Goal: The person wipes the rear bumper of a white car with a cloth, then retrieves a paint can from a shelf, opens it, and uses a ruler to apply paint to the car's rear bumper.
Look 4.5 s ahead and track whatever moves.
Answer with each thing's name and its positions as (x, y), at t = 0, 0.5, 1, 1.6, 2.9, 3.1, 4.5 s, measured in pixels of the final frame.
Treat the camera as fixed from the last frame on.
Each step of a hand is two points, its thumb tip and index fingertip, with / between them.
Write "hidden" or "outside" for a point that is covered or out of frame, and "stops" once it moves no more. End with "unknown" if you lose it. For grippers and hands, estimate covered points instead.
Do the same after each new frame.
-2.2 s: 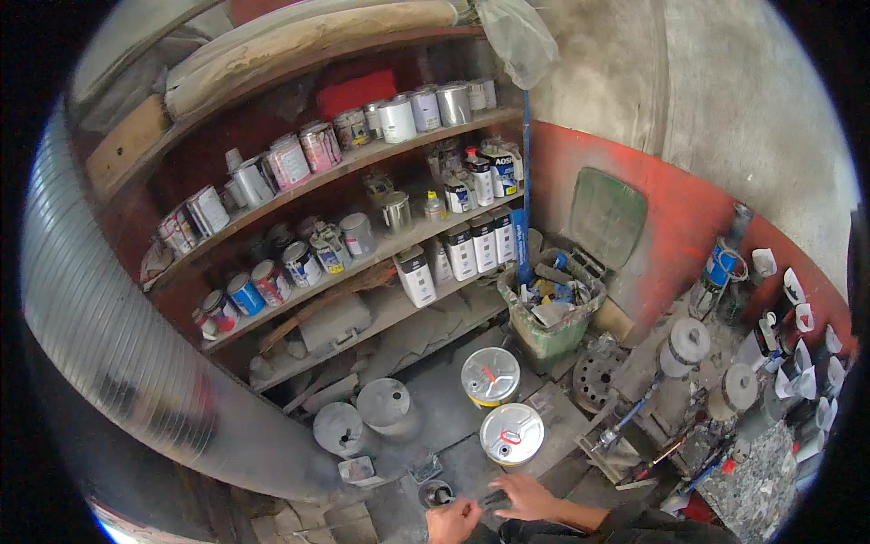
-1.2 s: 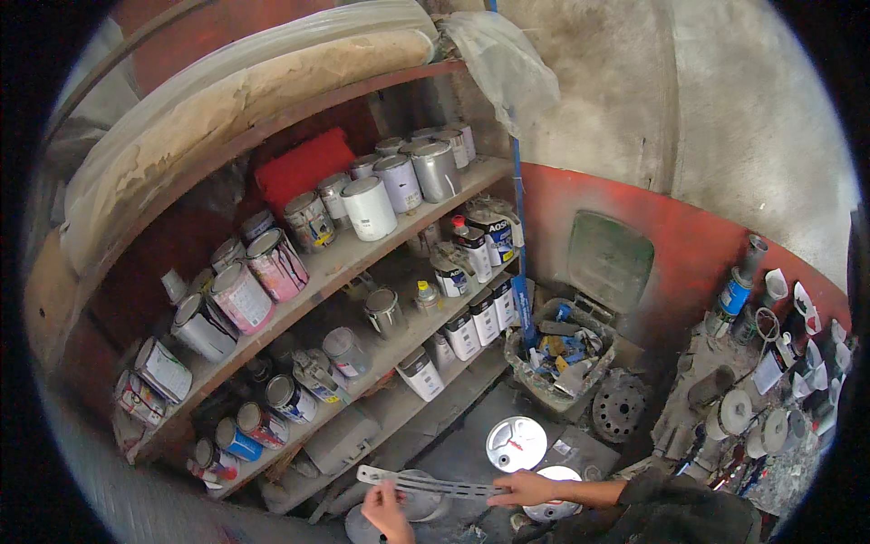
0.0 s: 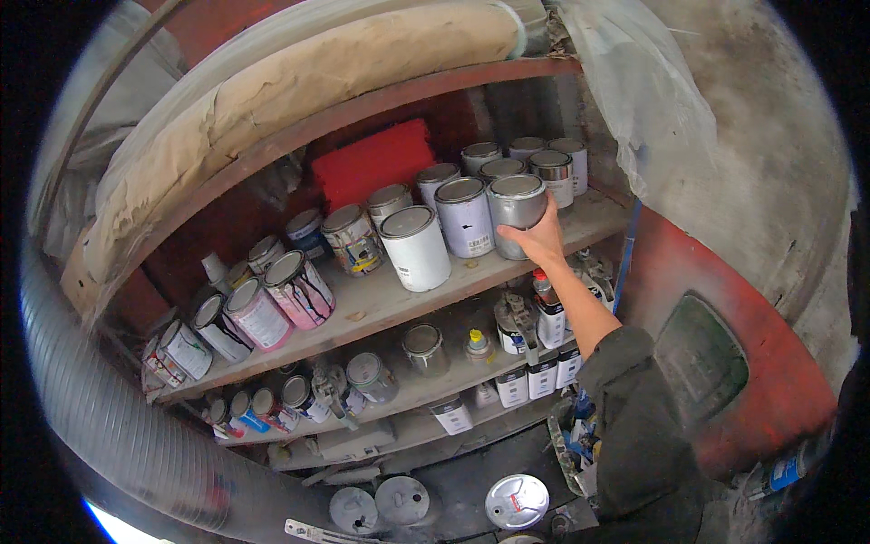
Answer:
slotted metal ruler: (333, 537) (319, 501) hidden hidden (327, 512) (336, 509) (361, 521)
silver paint can with white drips: (518, 215) (490, 224) (484, 229) (476, 214) (512, 215) (508, 218) (500, 219)
shiny metal paint can with white label: (552, 178) (552, 178) (548, 180) (555, 178) (555, 178) (555, 178) (577, 234)
left hand: outside (408, 528)/(414, 540) (396, 540)/outside (413, 526)/(416, 541) (424, 531)/outside (424, 530)/(430, 542) (406, 541)/outside
right hand: (500, 229)/(549, 193) (486, 239)/(523, 200) (530, 199)/(571, 171) (470, 243)/(522, 195) (495, 237)/(541, 188) (508, 230)/(535, 190) (561, 250)/(608, 217)

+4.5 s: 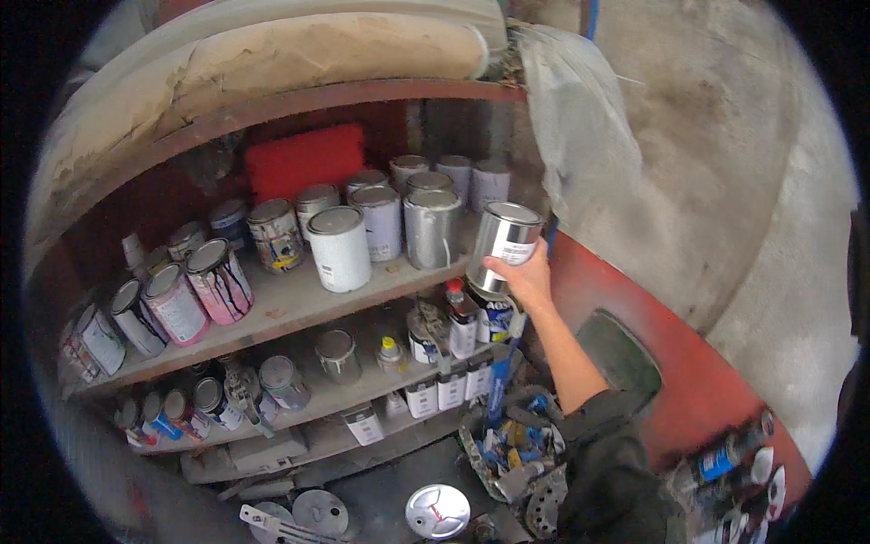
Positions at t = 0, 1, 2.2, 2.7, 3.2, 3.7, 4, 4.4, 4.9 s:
slotted metal ruler: (296, 532) outside hidden hidden hidden hidden hidden hidden hidden
shiny metal paint can with white label: (504, 246) outside hidden hidden hidden hidden hidden hidden hidden

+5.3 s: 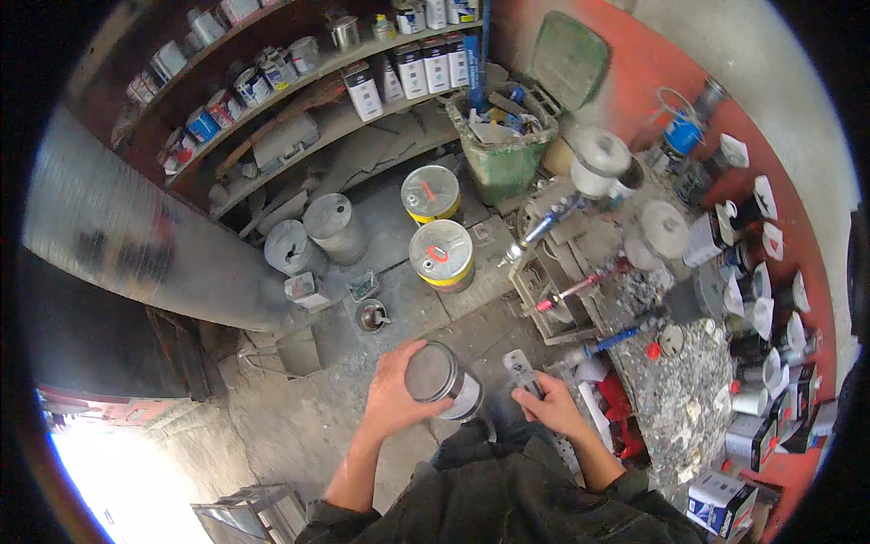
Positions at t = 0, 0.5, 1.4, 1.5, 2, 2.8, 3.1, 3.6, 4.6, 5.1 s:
slotted metal ruler: (534, 392) (421, 249) (366, 95) (379, 91) (465, 48) (495, 41) (477, 38) (466, 45) (478, 62) (484, 68)
shiny metal paint can with white label: (443, 382) (368, 271) (315, 81) (322, 70) outside outside stops
left hand: (449, 401)/(423, 343) (383, 297)/(343, 256) (329, 93)/(302, 70) (332, 82)/(308, 60) outside outside outside outside outside outside
right hand: (514, 392)/(520, 396) (397, 271)/(403, 266) (344, 110)/(360, 92) (358, 105)/(372, 92) (446, 50)/(446, 56) (481, 43)/(489, 50) (465, 39)/(470, 46) (452, 47)/(456, 55) (465, 61)/(464, 69) (470, 66)/(469, 70)

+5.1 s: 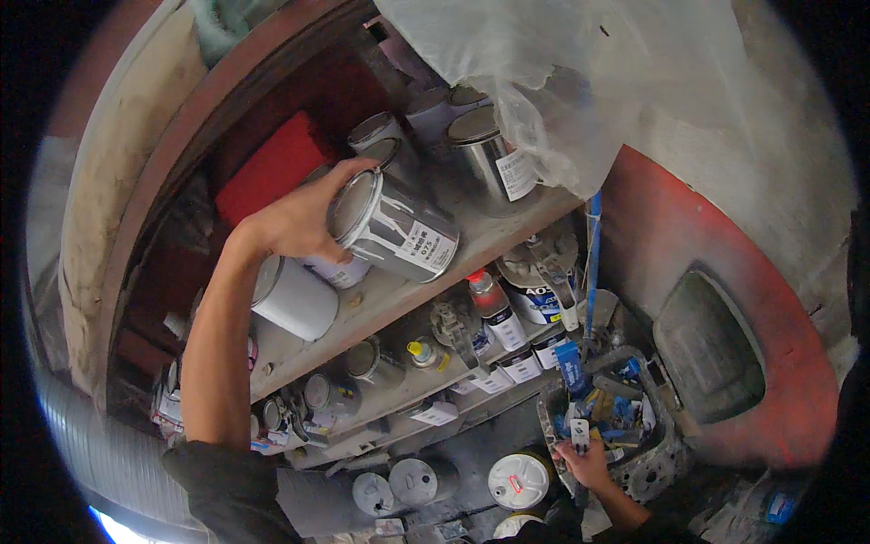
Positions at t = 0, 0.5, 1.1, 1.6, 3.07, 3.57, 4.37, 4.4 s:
slotted metal ruler: (580, 446) (585, 435) (586, 429) (559, 438) (570, 427) (568, 425) (604, 415) (606, 416)
white paint can: (294, 298) (294, 298) (287, 302) (288, 297) (255, 317) stops
lavender paint can: (337, 264) (337, 264) (337, 264) (337, 264) (245, 249) (313, 251) (327, 245) (327, 245)
lavender paint can with grey streak: (310, 192) (310, 192) (310, 192) (310, 192) (310, 192) (310, 192) (339, 183) (343, 182)
round metal paint can lid: (305, 185) (305, 185) (305, 185) (305, 185) (305, 185) (305, 185) (334, 173) (338, 172)
left hand: (342, 267)/(373, 162) (375, 223)/(394, 157) (288, 277)/(231, 275) (311, 292)/(246, 287) (222, 217)/(182, 216) (313, 223)/(254, 213) (348, 189)/(324, 180) (351, 187)/(328, 179)
right hand: (559, 447)/(558, 451) (564, 444)/(562, 449) (563, 439)/(565, 445) (544, 448)/(546, 459) (551, 436)/(551, 441) (550, 432)/(558, 447) (586, 425)/(583, 430) (588, 425)/(584, 431)

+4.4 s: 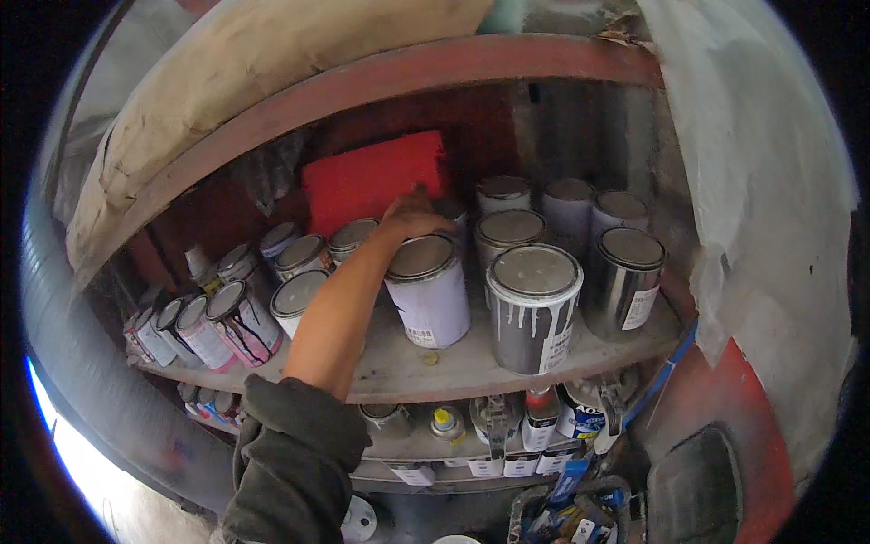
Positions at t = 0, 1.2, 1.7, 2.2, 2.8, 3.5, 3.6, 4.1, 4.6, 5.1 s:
slotted metal ruler: (583, 533) outside outside hidden hidden hidden hidden hidden hidden hidden
lavender paint can with grey streak: (443, 222) (290, 322) outside hidden hidden hidden hidden hidden hidden hidden
round metal paint can lid: (443, 209) (223, 245) outside hidden hidden hidden hidden hidden hidden hidden
left hand: (455, 233)/(429, 210) (228, 292)/(244, 205) unknown
right hand: (563, 537)/(557, 541) outside outside unknown

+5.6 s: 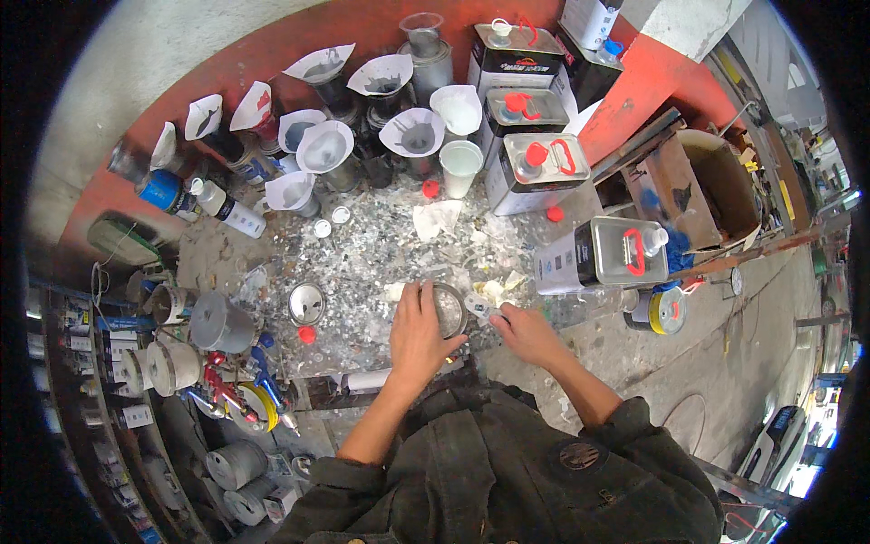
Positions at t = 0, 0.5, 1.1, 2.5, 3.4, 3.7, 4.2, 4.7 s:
slotted metal ruler: (523, 333) (520, 341) (514, 354) (511, 373) (517, 298) (471, 288) (472, 305) (475, 304)
lavender paint can with grey streak: (440, 313) (442, 313) (451, 311) (459, 315) (420, 330) (408, 338) stops
round metal paint can lid: (440, 311) (440, 314) (435, 317) (430, 314) (347, 324) stops
left hand: (461, 338)/(427, 282) (457, 343)/(430, 282) (449, 346)/(435, 283) (426, 349)/(437, 285) (367, 347)/(363, 348) (447, 350)/(403, 306) (458, 340)/(412, 294) (460, 339)/(413, 292)
right hand: (491, 317)/(504, 322) (489, 319)/(497, 332) (481, 321)/(486, 340) (476, 342)/(480, 358) (546, 261)/(524, 300) (445, 303)/(446, 297) (446, 323)/(442, 318) (442, 314)/(438, 309)

